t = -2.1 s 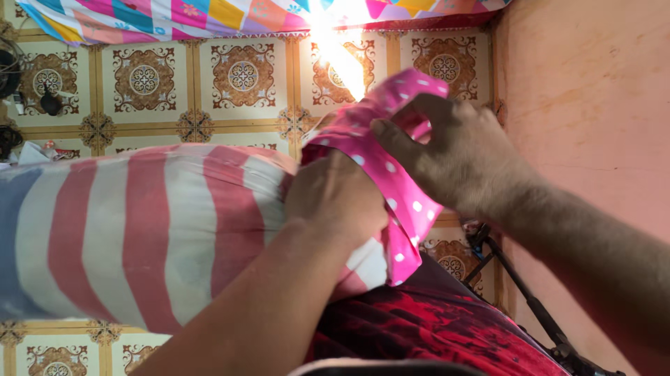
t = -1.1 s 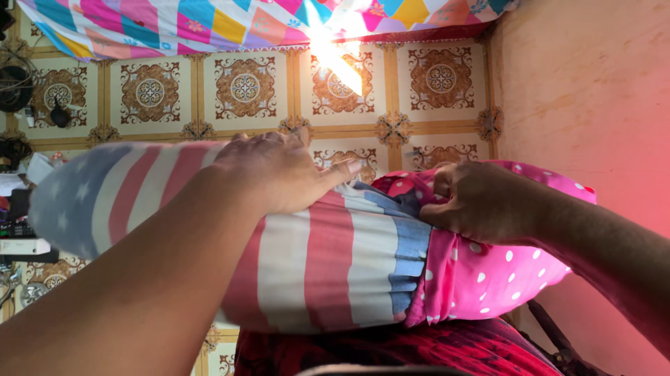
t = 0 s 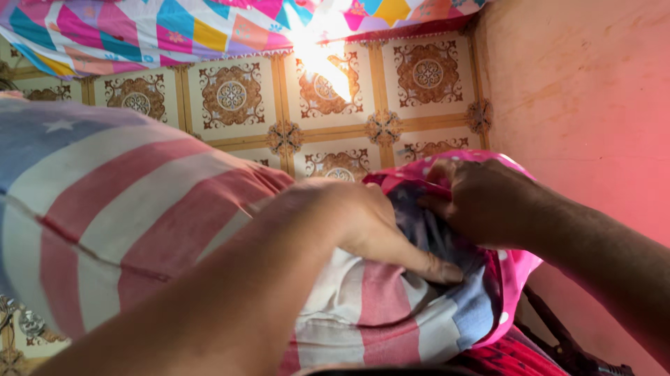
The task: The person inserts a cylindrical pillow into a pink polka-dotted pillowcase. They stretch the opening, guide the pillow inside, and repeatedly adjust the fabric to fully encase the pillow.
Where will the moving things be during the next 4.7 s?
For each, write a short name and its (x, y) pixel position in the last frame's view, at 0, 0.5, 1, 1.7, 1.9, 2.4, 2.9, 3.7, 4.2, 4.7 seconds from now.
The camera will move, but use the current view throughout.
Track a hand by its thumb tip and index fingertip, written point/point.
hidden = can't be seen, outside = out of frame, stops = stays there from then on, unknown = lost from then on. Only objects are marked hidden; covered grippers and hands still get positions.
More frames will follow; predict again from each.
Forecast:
stars-and-stripes cylindrical pillow: (188, 230) (187, 229) (181, 260) (244, 289) (248, 287) (252, 293) (254, 288) (254, 274) (229, 279) (189, 231)
pink polka-dot pillowcase: (497, 256) (464, 164) (435, 160) (448, 144) (411, 145) (438, 177) (422, 188) (435, 170) (399, 134) (428, 112)
left hand: (439, 281)/(379, 254) (390, 230)/(370, 203) (394, 204)/(361, 180) (342, 207)/(335, 205) (355, 229)/(336, 235) (350, 203)/(326, 202) (319, 202)/(311, 206) (352, 184)/(346, 189) (311, 166)/(307, 139) (425, 235)/(371, 103)
right hand: (425, 202)/(436, 177) (415, 192)/(404, 205) (394, 220)/(390, 248) (433, 169)/(427, 184) (405, 153)/(433, 173) (478, 148)/(494, 151) (450, 227)/(430, 207) (450, 165)/(448, 169) (465, 190)/(437, 170) (450, 173)/(442, 177)

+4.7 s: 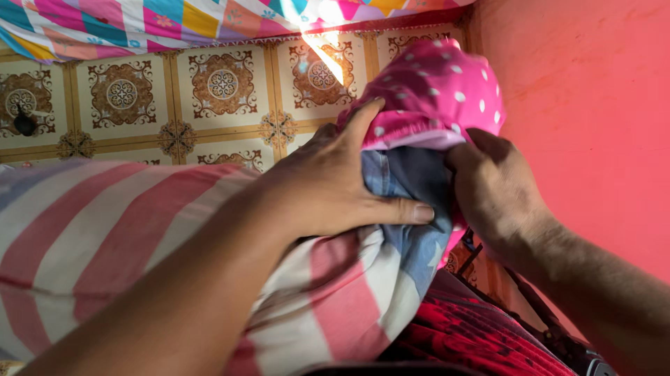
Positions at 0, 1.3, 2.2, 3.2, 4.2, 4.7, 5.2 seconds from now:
stars-and-stripes cylindrical pillow: (194, 214) (253, 286) (253, 276) (216, 217) (288, 231) (207, 182) (239, 237)
pink polka-dot pillowcase: (434, 99) (411, 135) (445, 173) (458, 125) (406, 122) (415, 114) (419, 141)
left hand: (429, 222)/(377, 89) (353, 174)/(336, 133) (334, 173)/(333, 161) (384, 222)/(397, 147) (373, 122)/(348, 116) (368, 135)/(319, 127) (348, 205)/(311, 132)
right hand: (455, 162)/(446, 166) (467, 171)/(467, 175) (441, 271)/(446, 271) (438, 154)/(431, 153) (440, 202)/(452, 182) (393, 170)/(399, 177) (370, 217)/(397, 162)

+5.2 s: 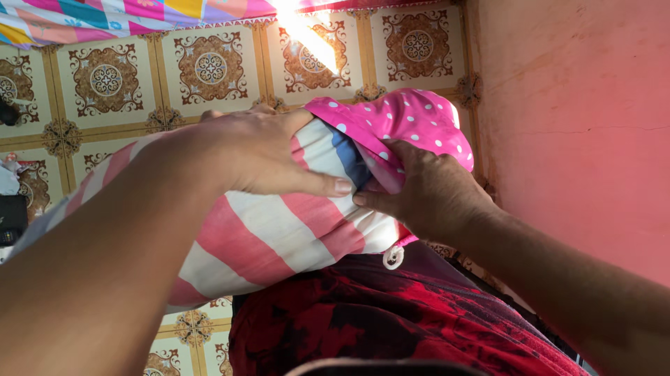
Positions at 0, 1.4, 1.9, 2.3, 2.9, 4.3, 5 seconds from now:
stars-and-stripes cylindrical pillow: (225, 230) (209, 239) (201, 231) (291, 280) (302, 307) (281, 288) (269, 279)
pink polka-dot pillowcase: (403, 125) (399, 131) (405, 123) (342, 88) (379, 109) (410, 108) (369, 112)
left hand: (334, 192)/(295, 121) (429, 241)/(402, 190) (383, 171)/(358, 154) (330, 99)/(318, 97) (388, 201)/(356, 133) (283, 122)/(286, 102) (300, 154)/(290, 152)
right hand: (357, 204)/(383, 148) (414, 139)/(399, 156) (366, 191)/(341, 199) (394, 140)/(408, 122) (365, 118)/(341, 158) (362, 186)/(346, 170) (377, 181)/(384, 138)

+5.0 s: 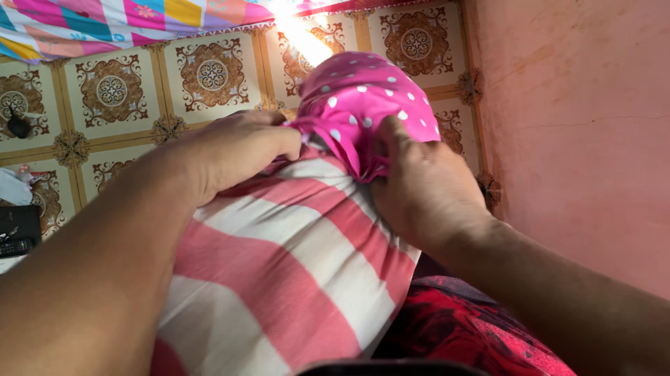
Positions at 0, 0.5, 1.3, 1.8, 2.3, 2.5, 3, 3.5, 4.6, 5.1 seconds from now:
stars-and-stripes cylindrical pillow: (267, 282) (272, 289) (280, 317) (223, 257) (212, 228) (202, 225) (310, 294) (299, 304) (311, 289) (224, 241)
pink polka-dot pillowcase: (366, 110) (365, 118) (389, 116) (385, 115) (413, 119) (384, 115) (381, 105) (357, 107) (389, 118) (397, 134)
left hand: (297, 153)/(286, 152) (347, 152)/(349, 143) (391, 185)/(362, 162) (430, 235)/(405, 211) (414, 174)/(396, 160) (411, 138)/(393, 130) (399, 123)/(381, 119) (398, 119)/(382, 116) (402, 183)/(385, 176) (400, 236)/(366, 165)
right hand: (376, 180)/(383, 136) (360, 176)/(382, 66) (391, 167)/(389, 154) (417, 176)/(391, 148) (365, 196)/(340, 198) (386, 206)/(376, 177) (392, 220)/(372, 227) (375, 192)/(393, 140) (391, 197)/(405, 157) (414, 181)/(404, 175)

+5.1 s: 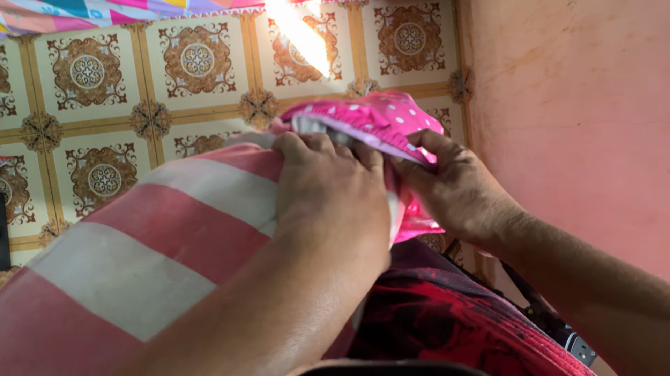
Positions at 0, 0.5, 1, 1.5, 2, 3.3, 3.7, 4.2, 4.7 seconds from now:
stars-and-stripes cylindrical pillow: (199, 235) (190, 228) (231, 249) (172, 215) (184, 231) (185, 157) (102, 52) (230, 202) (73, 169)
pink polka-dot pillowcase: (377, 120) (419, 122) (399, 110) (439, 216) (435, 188) (442, 122) (437, 92) (454, 11) (354, 42)
left hand: (382, 222)/(346, 152) (376, 226)/(370, 178) (281, 107)/(265, 127) (387, 195)/(343, 164) (425, 233)/(403, 194) (283, 66)/(196, 25) (330, 79)/(312, 39) (327, 158)/(245, 78) (306, 151)/(308, 102)
right hand: (395, 167)/(385, 161) (380, 156)/(361, 183) (389, 139)/(365, 145) (385, 167)/(384, 141) (403, 159)/(388, 148) (461, 18)/(425, 37) (424, 69)/(414, 89) (390, 46)/(364, 74) (354, 100)/(362, 87)

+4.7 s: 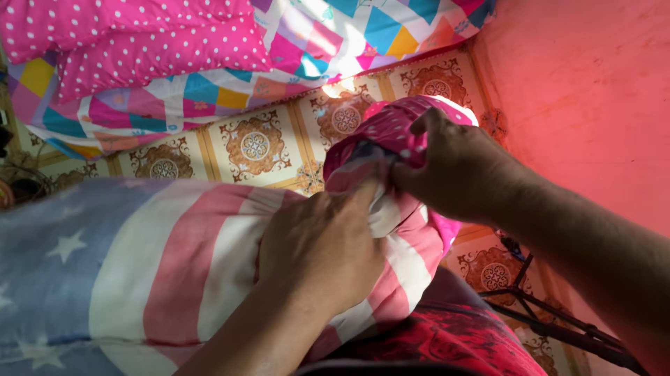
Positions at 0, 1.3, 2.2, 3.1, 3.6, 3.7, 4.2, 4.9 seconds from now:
stars-and-stripes cylindrical pillow: (209, 266) (198, 242) (289, 255) (305, 252) (305, 254) (303, 260) (301, 272) (300, 267)
pink polka-dot pillowcase: (398, 136) (435, 106) (413, 90) (402, 106) (409, 122) (412, 128) (393, 143) (460, 164)
left hand: (372, 234)/(369, 193) (362, 205)/(351, 203) (392, 181)/(361, 104) (330, 139)/(319, 98) (326, 173)/(343, 147) (336, 188)/(342, 175) (351, 218)/(353, 214) (379, 167)/(363, 130)
right hand: (403, 180)/(409, 169) (405, 186)/(376, 184) (416, 160)/(439, 153) (387, 206)/(407, 194) (398, 201)/(402, 212) (421, 194)/(440, 236) (429, 156)/(434, 147) (420, 262)/(416, 260)

